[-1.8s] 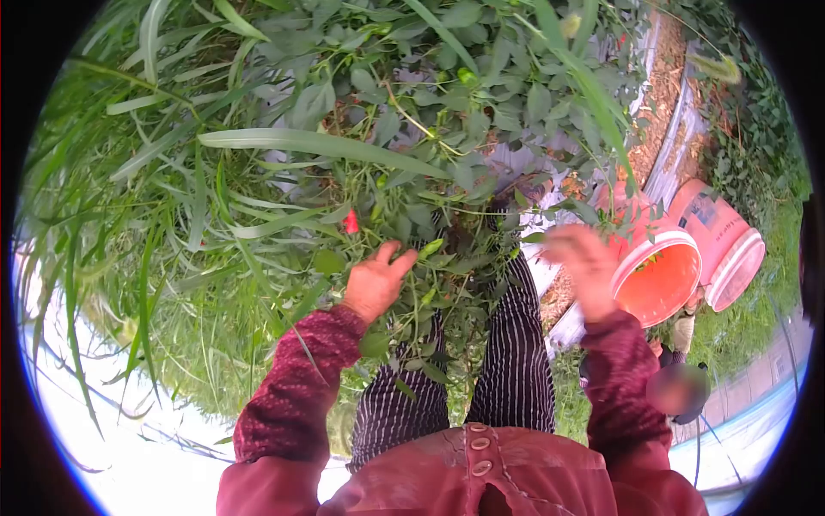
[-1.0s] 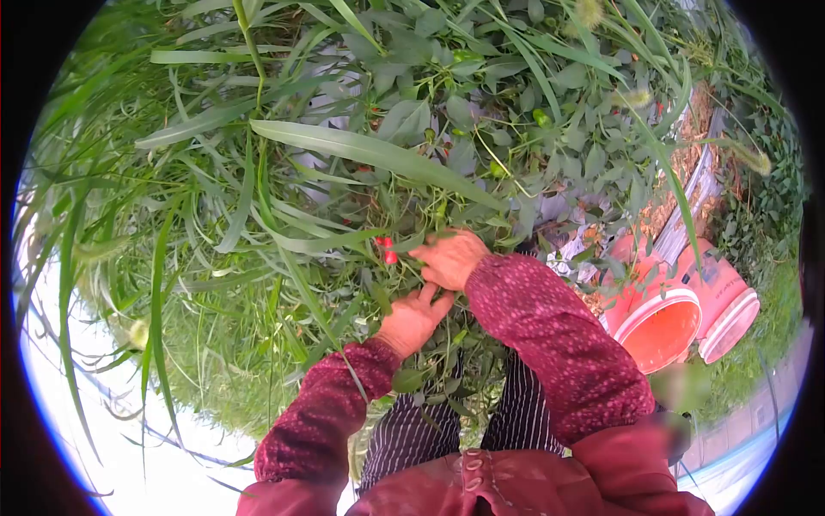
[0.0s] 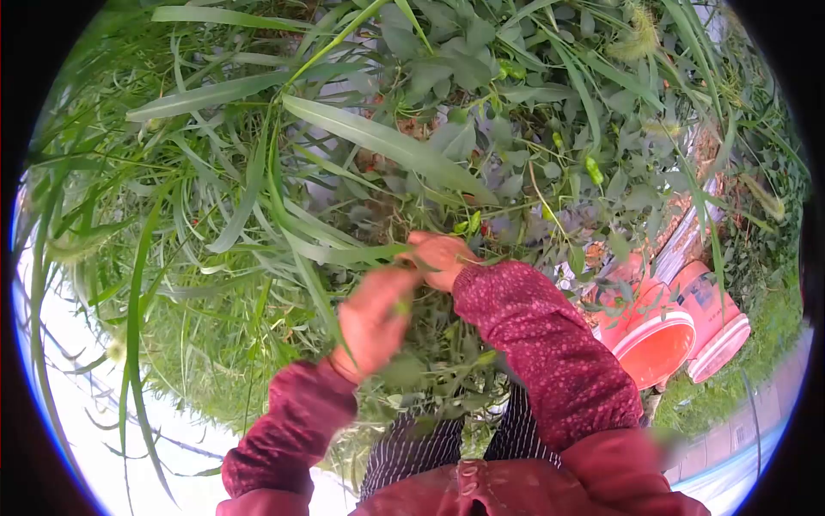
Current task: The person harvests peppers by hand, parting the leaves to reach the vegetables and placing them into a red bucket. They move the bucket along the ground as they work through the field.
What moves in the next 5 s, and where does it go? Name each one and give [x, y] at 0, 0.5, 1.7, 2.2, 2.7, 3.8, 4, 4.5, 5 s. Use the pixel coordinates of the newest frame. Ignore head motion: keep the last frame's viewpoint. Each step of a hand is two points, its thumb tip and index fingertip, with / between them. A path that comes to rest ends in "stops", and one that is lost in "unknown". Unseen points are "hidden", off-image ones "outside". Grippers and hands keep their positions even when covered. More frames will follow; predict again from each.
handful of green peppers: hidden hidden [365, 207] [372, 287] hidden hidden hidden hidden hidden
left hand: [406, 302]/[411, 280] [405, 215]/[414, 187] [358, 217]/[351, 198] [373, 297]/[368, 275] [329, 205]/[324, 188] [301, 193]/[310, 183] [343, 252]/[349, 239] [372, 355]/[367, 337] [414, 366]/[402, 341]
right hand: [421, 273]/[403, 257] [416, 278]/[395, 268] [426, 296]/[415, 289] [438, 291]/[424, 285] [437, 288]/[424, 283] [439, 288]/[426, 279] [439, 288]/[427, 280] [436, 285]/[424, 279] [431, 279]/[416, 274]

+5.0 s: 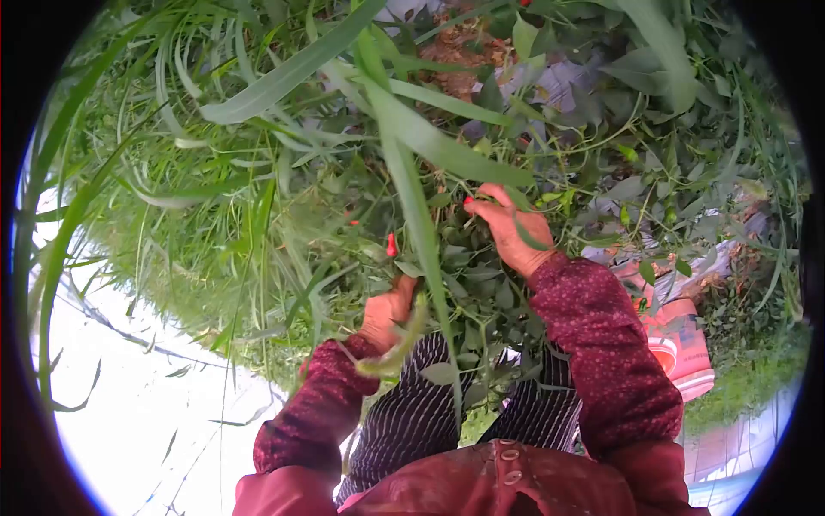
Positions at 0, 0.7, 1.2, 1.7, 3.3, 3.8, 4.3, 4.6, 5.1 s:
small red pepper: [469, 203] [555, 219] hidden hidden hidden hidden hidden hidden hidden
handful of green peppers: hidden [535, 280] [671, 331] [649, 362] hidden hidden hidden hidden hidden
left hand: [417, 310]/[411, 277] [519, 269]/[567, 233] [649, 347]/[685, 310] [602, 213]/[606, 199] [612, 341]/[626, 332] [514, 177]/[505, 150] [491, 196]/[484, 164] [512, 217]/[512, 186] [481, 332]/[502, 307]
right hand: [491, 218]/[473, 206] [575, 245]/[578, 218] [681, 329]/[678, 298] [663, 361]/[670, 358] [393, 241]/[413, 196] [451, 273]/[438, 233] [424, 274]/[420, 237] [428, 280]/[432, 243] [442, 277]/[446, 246]

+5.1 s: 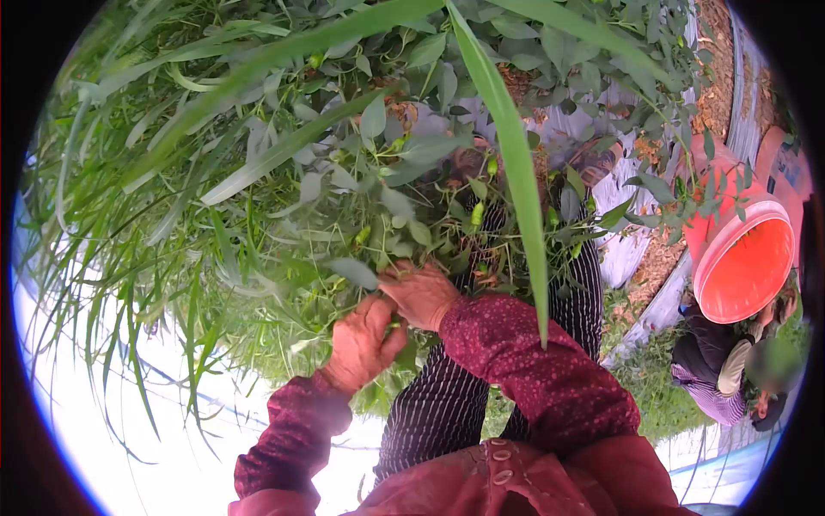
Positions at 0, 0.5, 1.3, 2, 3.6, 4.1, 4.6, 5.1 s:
leafy pepper branch: hidden hidden hidden hidden [544, 151] [508, 88] [543, 122] [480, 149]
left hand: [397, 329]/[395, 307] [383, 275]/[383, 259] [572, 226]/[592, 167] [632, 69]/[636, 14] [552, 95]/[555, 80] [544, 57]/[547, 67] [571, 85]/[562, 93] [549, 100]/[544, 105]
right hand: [389, 302]/[384, 281] [399, 306]/[392, 279] [578, 185]/[547, 161] [709, 275]/[695, 271] [591, 175]/[598, 174] [597, 112]/[614, 78] [595, 231]/[591, 204] [623, 90]/[614, 89]

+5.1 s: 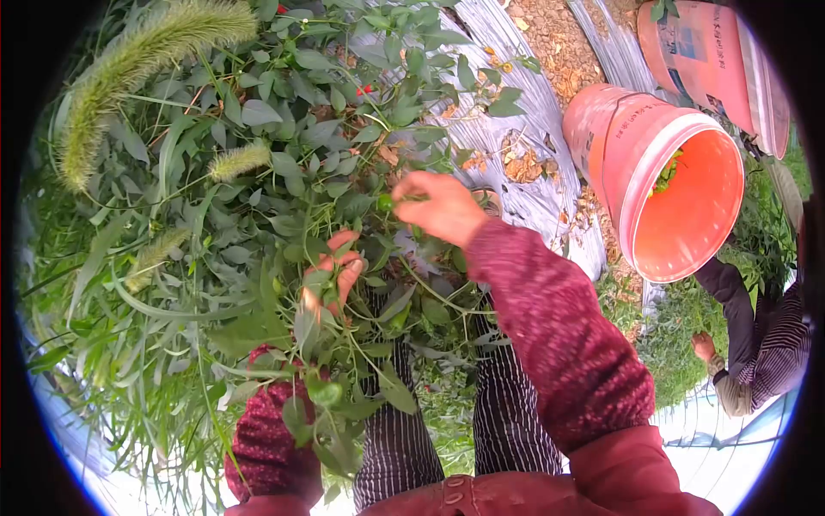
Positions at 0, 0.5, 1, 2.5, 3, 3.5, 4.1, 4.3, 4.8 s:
leafy pepper branch: [322, 342] [343, 359] [370, 349] [405, 335] hidden hidden hidden hidden hidden
left hand: [354, 264]/[359, 264] [371, 284]/[373, 278] [376, 274]/[377, 264] [399, 298]/[387, 257] [324, 273]/[335, 248] [328, 215]/[330, 191] [325, 202]/[316, 200] [304, 222]/[304, 218] [299, 279]/[302, 244]
right hand: [399, 210]/[403, 201] [383, 242]/[395, 219] [385, 244]/[376, 218] [454, 262]/[453, 233] [382, 284]/[388, 246] [450, 266]/[438, 241] [387, 342]/[405, 286] [395, 360]/[411, 306] [410, 371]/[426, 324]

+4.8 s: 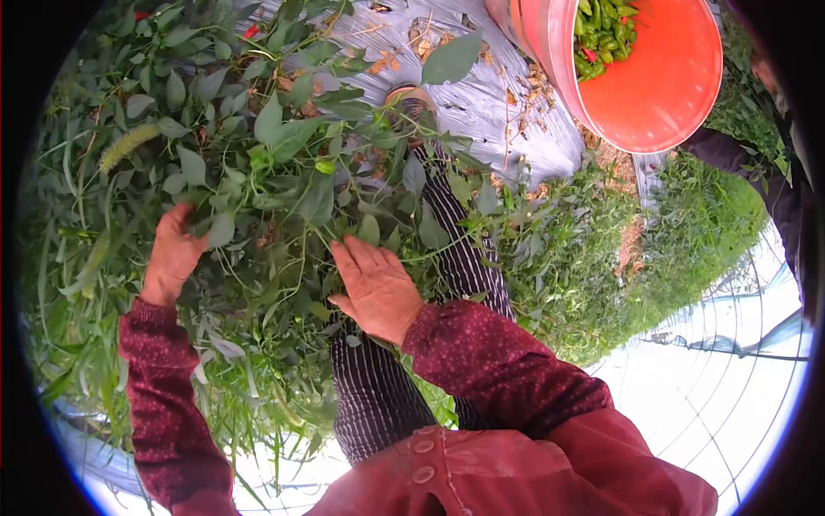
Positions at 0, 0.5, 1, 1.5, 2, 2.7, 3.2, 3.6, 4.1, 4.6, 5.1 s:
handful of red and green peppers: hidden hidden hidden hidden hidden hidden [338, 153] [356, 202] [409, 161] [455, 189] [341, 157]
left hand: [208, 233]/[206, 199] [227, 261]/[218, 235] [246, 226]/[232, 198] [301, 90]/[295, 65] [302, 149]/[313, 137] [324, 185]/[314, 146] [318, 188]/[320, 155] [324, 165]/[327, 154] [304, 161]/[312, 153] [329, 192]/[321, 159] [324, 189]/[324, 155]
right hand: [336, 299]/[340, 242] [338, 282]/[347, 237] [423, 211]/[411, 193] [435, 200]/[424, 187] [469, 125]/[455, 126] [348, 215]/[327, 186] [355, 169]/[356, 147] [359, 218]/[359, 194] [395, 171]/[416, 173] [446, 201]/[436, 203] [338, 171]/[333, 154]

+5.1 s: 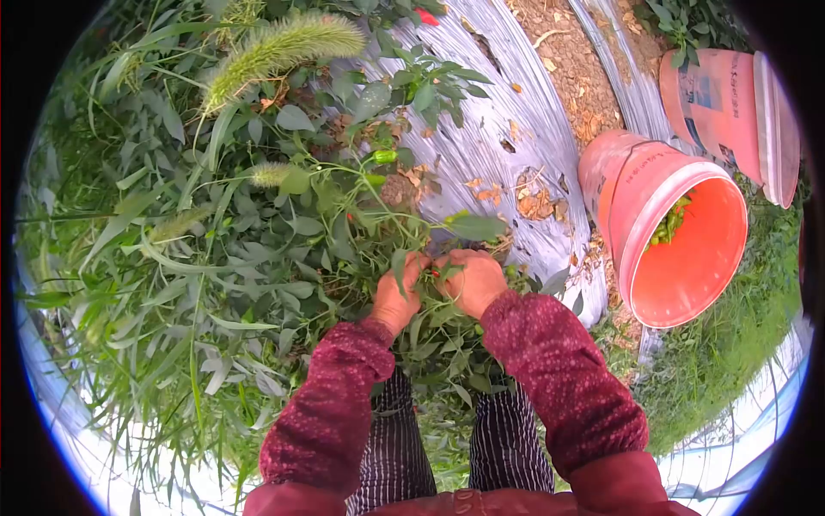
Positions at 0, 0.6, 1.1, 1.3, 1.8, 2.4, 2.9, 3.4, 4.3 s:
red bucket with peppers: [668, 227] [668, 227] [668, 227] [668, 227] [668, 227] [668, 227] [673, 234] [675, 225] [640, 66]
handful of red and green peppers: [447, 271] [468, 197] [415, 215] [464, 258] [515, 293] [530, 305] hidden hidden hidden
left hand: [415, 287]/[429, 260] [422, 284]/[434, 256] [422, 278]/[433, 261] [406, 257]/[413, 226] [460, 301]/[490, 266] [700, 263]/[691, 222] [720, 287]/[713, 269] [466, 302]/[450, 267] [399, 355]/[394, 348]
right hand: [441, 282]/[440, 265] [446, 195]/[441, 182] [393, 226]/[403, 210] [436, 266]/[443, 259] [488, 300]/[486, 287] [534, 272]/[521, 245] [685, 326]/[680, 312] [662, 303]/[662, 287] [690, 178]/[671, 174]

